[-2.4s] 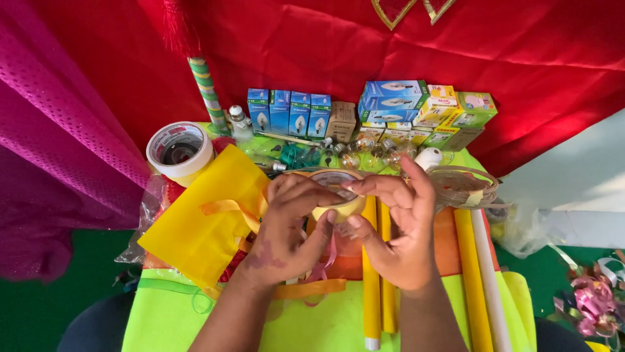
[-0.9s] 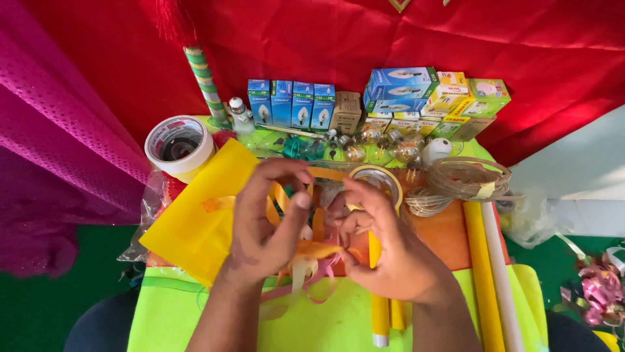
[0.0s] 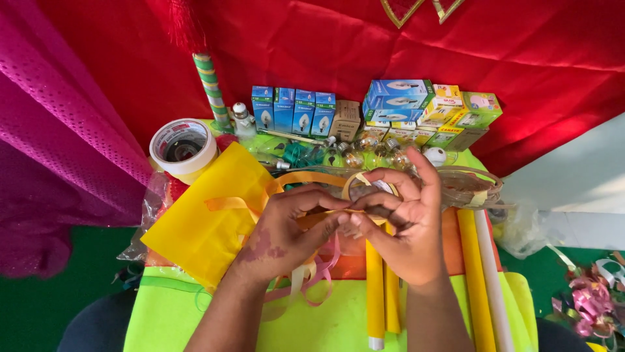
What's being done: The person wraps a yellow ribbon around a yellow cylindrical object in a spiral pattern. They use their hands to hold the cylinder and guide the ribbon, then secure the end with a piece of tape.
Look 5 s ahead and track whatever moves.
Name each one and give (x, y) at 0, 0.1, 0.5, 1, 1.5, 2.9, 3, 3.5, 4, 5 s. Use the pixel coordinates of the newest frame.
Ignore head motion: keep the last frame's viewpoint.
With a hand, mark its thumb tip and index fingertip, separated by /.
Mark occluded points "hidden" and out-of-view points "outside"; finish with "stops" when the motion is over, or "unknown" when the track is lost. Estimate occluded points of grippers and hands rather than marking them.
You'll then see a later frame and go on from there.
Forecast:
orange-yellow ribbon: (330, 212) (321, 208) (315, 207) (314, 212) (339, 212) (351, 208) (353, 209) (354, 207) (390, 262) (428, 285)
yellow paper-covered tube: (375, 274) (375, 274) (375, 274) (375, 274) (375, 274) (375, 274) (375, 274) (375, 274) (375, 274) (346, 290)
small piece of masking tape: (362, 179) (368, 179) (356, 207) (351, 210) (349, 211) (362, 207) (365, 205) (362, 202) (504, 242) (530, 221)
left hand: (345, 217)/(351, 208) (341, 210)/(343, 207) (334, 201)/(341, 206) (335, 203)/(342, 211) (338, 203)/(342, 217) (349, 211)/(349, 211) (351, 213)/(351, 212) (349, 211)/(347, 213) (342, 205)/(347, 187) (356, 259)/(355, 251)
right hand: (356, 218)/(407, 152) (370, 209)/(413, 153) (367, 211)/(393, 164) (360, 211)/(381, 164) (355, 212)/(380, 164) (359, 215)/(396, 160) (365, 213)/(402, 160) (360, 217)/(381, 166) (508, 272)/(490, 254) (524, 238)/(511, 225)

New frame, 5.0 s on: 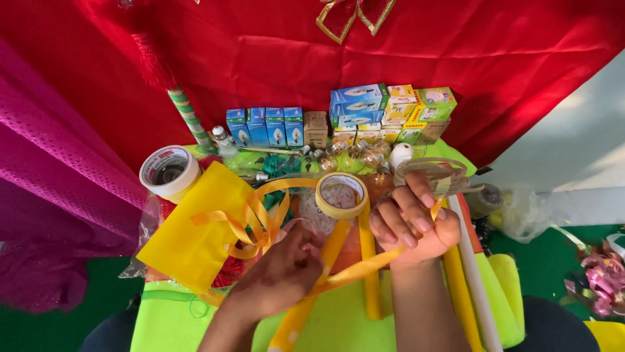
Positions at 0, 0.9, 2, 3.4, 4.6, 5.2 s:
orange-yellow ribbon: (361, 268) (337, 309) (333, 283) (323, 281) stops
yellow paper-covered tube: (311, 286) (254, 232) (299, 253) (300, 258) (293, 264) (289, 268)
small piece of masking tape: (442, 199) (367, 218) (321, 202) (314, 195) (311, 203) hidden
left hand: (317, 255)/(319, 249) (247, 228)/(271, 206) (308, 217)/(326, 206) (308, 198)/(320, 224) (303, 190)/(322, 216) (302, 195)/(309, 229)
right hand: (438, 215)/(429, 206) (367, 226)/(366, 223) (327, 206)/(329, 198) (328, 204)/(337, 200) (319, 208)/(329, 213) (317, 213)/(327, 217)

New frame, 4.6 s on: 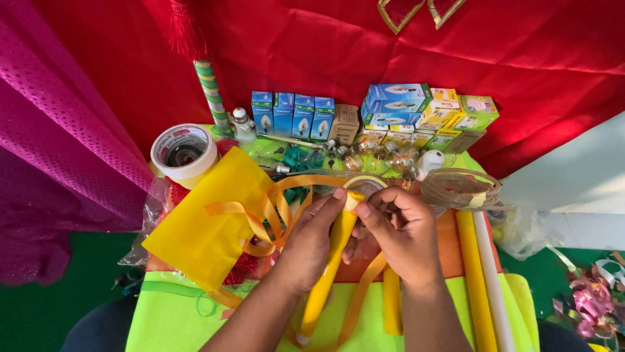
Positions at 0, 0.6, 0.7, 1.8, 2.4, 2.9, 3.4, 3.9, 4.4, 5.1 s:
yellow paper-covered tube: (328, 266) (324, 270) (324, 268) (322, 269) (320, 276) (324, 246) (322, 247) (328, 245) (323, 244) (321, 261)
small piece of masking tape: (351, 202) hidden hidden (339, 206) (341, 213) hidden hidden hidden hidden hidden
left hand: (344, 188)/(362, 218) (346, 193)/(348, 231) (345, 194)/(355, 226) (334, 195)/(343, 203) (337, 203)/(347, 188) (340, 201)/(345, 208) (335, 201)/(340, 218) (336, 200)/(358, 219) (342, 203)/(354, 223) (336, 206)/(352, 233)
right hand: (359, 208)/(367, 215) (354, 213)/(363, 218) (358, 211)/(366, 215) (352, 221)/(350, 224) (353, 229)/(339, 216) (359, 203)/(360, 212) (357, 211)/(358, 209) (361, 214)/(356, 196) (362, 210)/(361, 214) (355, 216)/(355, 209)

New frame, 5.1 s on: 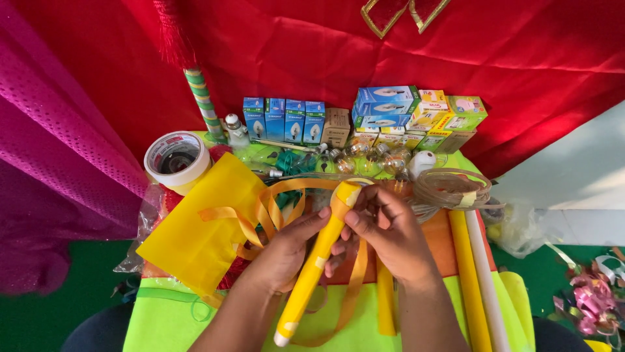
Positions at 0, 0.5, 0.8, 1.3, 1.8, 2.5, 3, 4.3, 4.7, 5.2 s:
orange-yellow ribbon: (356, 279) (348, 276) (357, 277) (360, 273) (346, 270) (351, 261) (340, 276) (355, 196) (341, 263) (341, 254)
yellow paper-covered tube: (315, 262) (319, 239) (315, 239) (315, 247) (329, 235) (324, 235) (334, 235) (329, 243) (331, 225) (331, 222)
small piece of masking tape: hidden (351, 182) (342, 178) (345, 183) (355, 173) (347, 169) hidden hidden hidden hidden
left hand: (329, 207)/(345, 234) (340, 209)/(342, 227) (333, 203)/(334, 228) (332, 209)/(343, 229) (337, 208)/(354, 229) (332, 206)/(350, 223) (333, 206)/(351, 243) (334, 210)/(354, 244) (335, 208)/(348, 236) (335, 205)/(347, 231)
right hand: (347, 216)/(347, 210) (349, 205)/(349, 211) (348, 208)/(350, 216) (346, 213)/(356, 225) (353, 206)/(354, 211) (350, 211)/(349, 217) (357, 213)/(352, 209) (349, 220)/(342, 215) (347, 214)/(357, 222) (353, 219)/(352, 216)

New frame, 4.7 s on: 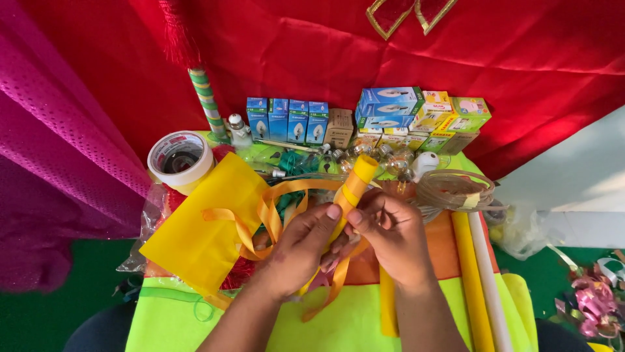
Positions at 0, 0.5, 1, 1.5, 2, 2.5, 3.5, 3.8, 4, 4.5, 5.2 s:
orange-yellow ribbon: (344, 264) (343, 255) (350, 207) (360, 195) (352, 204) (357, 198) (345, 197) (360, 191) (363, 189) (352, 189) (364, 182)
yellow paper-covered tube: (334, 226) (334, 223) (334, 236) (343, 224) (333, 224) (341, 230) (337, 213) (343, 225) (351, 210) (346, 197) (359, 190)
small piece of masking tape: hidden hidden hidden (384, 168) (366, 157) (371, 158) hidden hidden hidden hidden (403, 128)
left hand: (338, 208)/(350, 237) (338, 206)/(350, 232) (335, 209)/(351, 242) (349, 215)/(353, 235) (339, 211)/(352, 226) (339, 208)/(355, 251) (332, 201)/(350, 224) (336, 214)/(353, 246) (337, 206)/(358, 233) (337, 204)/(347, 221) (344, 211)/(353, 224)
right hand: (350, 215)/(360, 223) (355, 220)/(355, 217) (356, 225)/(359, 227) (361, 209)/(359, 211) (357, 213)/(355, 213) (356, 216)/(349, 214) (355, 212)/(350, 214) (358, 221)/(337, 205) (361, 210)/(354, 209) (360, 202)/(362, 210) (362, 198)/(368, 209)

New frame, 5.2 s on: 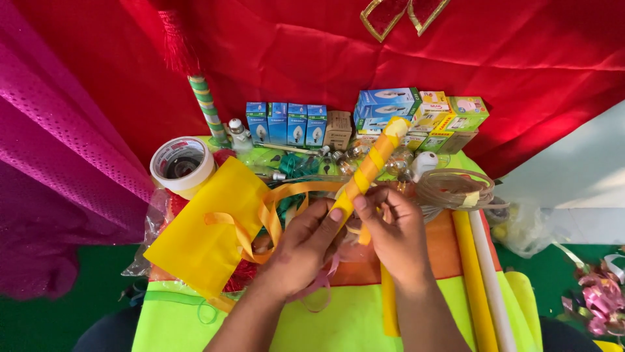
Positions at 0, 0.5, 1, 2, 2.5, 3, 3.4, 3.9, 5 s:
orange-yellow ribbon: (359, 183) (353, 181) (372, 177) (374, 185) (332, 211) (323, 202) (330, 197) (339, 195) (303, 209)
yellow paper-covered tube: (354, 192) (348, 193) (365, 183) (377, 184) (332, 216) (321, 214) (327, 218) (334, 218) (295, 202)
small piece of masking tape: (396, 128) (383, 117) (397, 123) (426, 136) hidden hidden hidden hidden hidden
left hand: (340, 213)/(350, 225) (326, 209)/(345, 230) (342, 213)/(346, 225) (353, 230)/(338, 215) (331, 207)/(331, 198) (322, 200)/(326, 192) (330, 204)/(336, 200) (336, 216)/(343, 208) (295, 200)/(294, 194)
right hand: (358, 200)/(364, 210) (353, 209)/(350, 217) (361, 199)/(361, 199) (375, 199)/(367, 174) (324, 237)/(337, 203) (317, 233)/(333, 217) (345, 210)/(351, 180) (345, 214)/(354, 194) (350, 230)/(345, 206)

